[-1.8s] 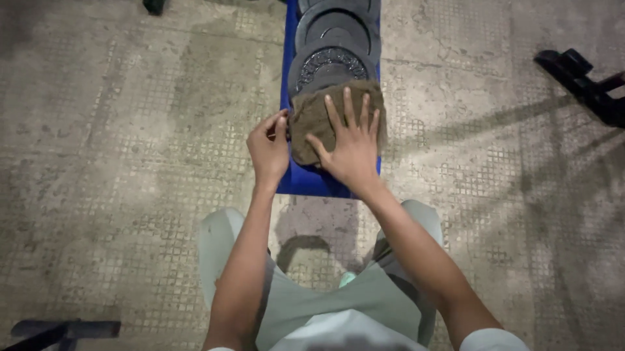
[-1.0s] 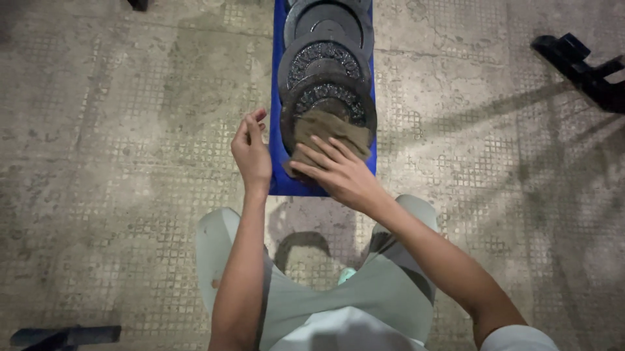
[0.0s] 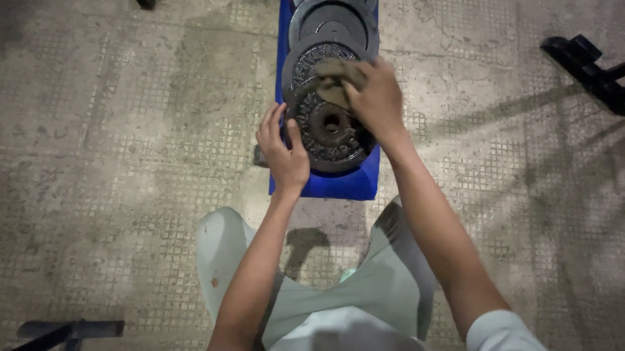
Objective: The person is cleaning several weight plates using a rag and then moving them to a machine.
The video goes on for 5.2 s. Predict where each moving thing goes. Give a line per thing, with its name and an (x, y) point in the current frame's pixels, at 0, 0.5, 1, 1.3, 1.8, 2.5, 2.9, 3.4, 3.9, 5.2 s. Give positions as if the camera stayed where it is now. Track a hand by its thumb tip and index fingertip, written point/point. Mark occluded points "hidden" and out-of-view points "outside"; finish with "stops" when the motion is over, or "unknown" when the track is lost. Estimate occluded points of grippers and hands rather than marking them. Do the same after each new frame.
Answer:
brown cleaning rag: (342, 82) (353, 143) (308, 119) (320, 47) (331, 48) (331, 48) (331, 48) (331, 48) (331, 48) hidden
dark rusty lettered weight plate: (331, 123) (331, 123) (331, 123) (331, 123) (331, 124) (407, 136) outside outside outside outside
left hand: (294, 120)/(283, 104) (288, 122)/(282, 106) (282, 127)/(279, 109) (289, 124)/(279, 108) (288, 112)/(286, 111) (338, 113)/(329, 119) outside/(558, 21) outside outside outside
right hand: (345, 82)/(350, 64) (348, 154)/(373, 127) (314, 123)/(298, 94) (313, 49)/(310, 21) (369, 105)/(380, 105) (474, 98)/(468, 124) outside outside outside outside

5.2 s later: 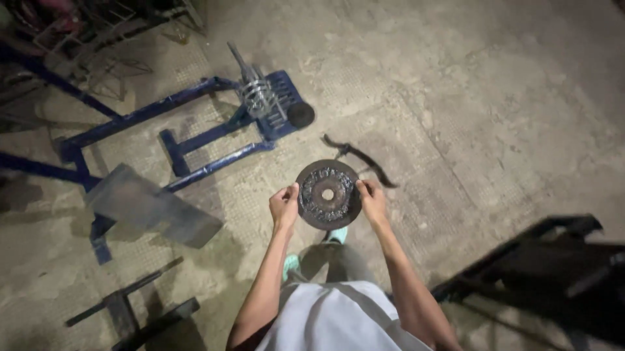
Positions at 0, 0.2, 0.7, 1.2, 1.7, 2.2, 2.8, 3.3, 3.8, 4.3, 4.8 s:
dark rusty lettered weight plate: (328, 195) (331, 166) (325, 78) (298, 7) outside outside (313, 30) (300, 75) (288, 99) stops
left hand: (296, 183)/(298, 193) (302, 157)/(303, 169) (299, 80)/(300, 87) (273, 17)/(277, 26) (293, 13)/(294, 21) (329, 14)/(332, 19) (324, 41)/(325, 49) (310, 84)/(311, 87) (297, 103)/(299, 107) stops
right hand: (359, 180)/(358, 182) (360, 147)/(359, 147) (348, 62)/(345, 66) outside outside outside (299, 17)/(296, 21) (288, 70)/(285, 72) (277, 93)/(272, 95) stops

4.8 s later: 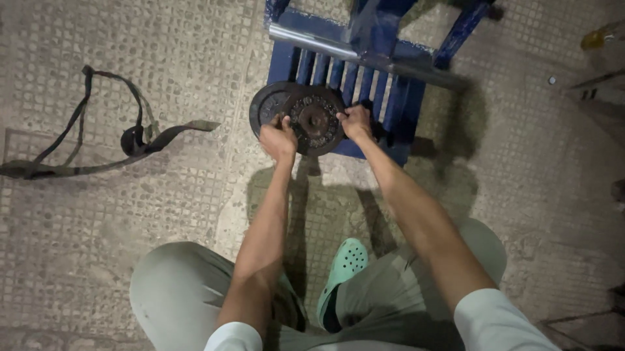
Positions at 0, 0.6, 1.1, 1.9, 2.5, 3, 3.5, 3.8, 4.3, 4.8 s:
dark rusty lettered weight plate: (313, 121) (315, 123) (283, 134) (283, 134) hidden hidden hidden hidden hidden hidden
left hand: (287, 118)/(277, 116) (279, 126)/(269, 126) (215, 213)/(215, 204) unknown
right hand: (337, 113)/(345, 111) (341, 124)/(353, 123) (316, 201)/(326, 183) unknown

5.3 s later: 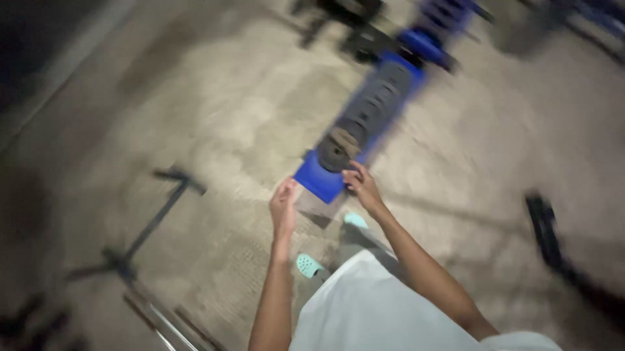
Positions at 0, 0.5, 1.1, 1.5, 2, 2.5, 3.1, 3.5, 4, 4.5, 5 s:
brown cleaning rag: (345, 141) (345, 141) (345, 141) (346, 135) (330, 148) (347, 158) (332, 145) (334, 162) (353, 140) (330, 155) (348, 132)
left hand: (289, 185)/(291, 178) (326, 166)/(327, 163) (307, 140)/(309, 139) (312, 146)/(314, 146) (318, 138)/(323, 136) (320, 142)/(326, 139) (311, 145)/(316, 135) (315, 145)/(321, 137) (315, 144)/(323, 138) (310, 144)/(316, 137) (322, 147)/(326, 140)
right hand: (349, 172)/(352, 161) (357, 178)/(365, 171) (332, 156)/(347, 151) (334, 145)/(344, 135) (322, 154)/(326, 146) (345, 163)/(349, 154) (324, 147)/(326, 137) (332, 171)/(334, 158) (349, 144)/(354, 133) (315, 157)/(319, 149) (343, 134)/(350, 134)

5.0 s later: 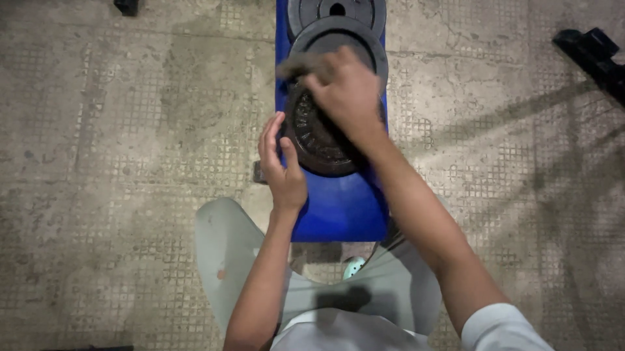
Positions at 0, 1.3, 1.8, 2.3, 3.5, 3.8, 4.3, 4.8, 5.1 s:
brown cleaning rag: (312, 68) (284, 137) (363, 80) (387, 127) (408, 152) (412, 181) (414, 172) (396, 134) (394, 118)
grey lettered weight plate: (335, 125) (335, 125) (335, 125) (337, 121) (344, 149) (350, 165) (355, 184) (338, 145) (338, 129)
left hand: (287, 136)/(281, 115) (243, 154)/(260, 126) (283, 131)/(269, 117) (294, 120)/(286, 108) (276, 155)/(288, 143) (259, 150)/(297, 157) (311, 201)/(302, 186) (308, 131)/(297, 113) (308, 110)/(284, 91)
right hand: (308, 77)/(323, 66) (276, 165)/(288, 156) (361, 73)/(374, 68) (377, 118)/(376, 122) (395, 158)/(400, 135) (442, 155)/(405, 149) (400, 178)/(399, 162) (373, 136)/(385, 118) (368, 117)/(391, 92)

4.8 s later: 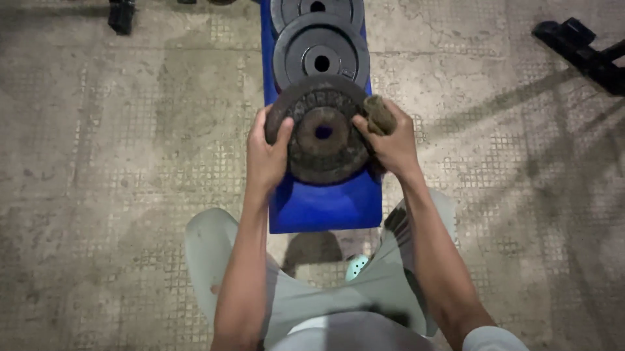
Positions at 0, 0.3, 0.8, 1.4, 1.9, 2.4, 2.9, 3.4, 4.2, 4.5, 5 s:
brown cleaning rag: (379, 119) (375, 104) (366, 97) (308, 81) (282, 87) (312, 160) (315, 79) (295, 145) (321, 154) (346, 82) (294, 88)
grey lettered weight plate: (322, 132) (322, 116) stops
left hand: (291, 119)/(281, 104) (291, 100)/(267, 85) (291, 100)/(266, 90) (251, 97)/(265, 95) (231, 100)/(253, 90) (252, 96)/(274, 97) (238, 98)/(259, 87) (212, 103)/(248, 94) (237, 103)/(265, 95) (237, 101)/(268, 93) (222, 105)/(243, 90)
right hand: (355, 121)/(366, 104) (349, 103)/(369, 78) (349, 99)/(372, 81) (321, 112)/(325, 73) (274, 109)/(267, 87) (337, 186)/(321, 168) (324, 93)/(320, 69) (300, 172)/(292, 152) (336, 173)/(334, 153) (360, 93)/(363, 77) (266, 103)/(271, 82)

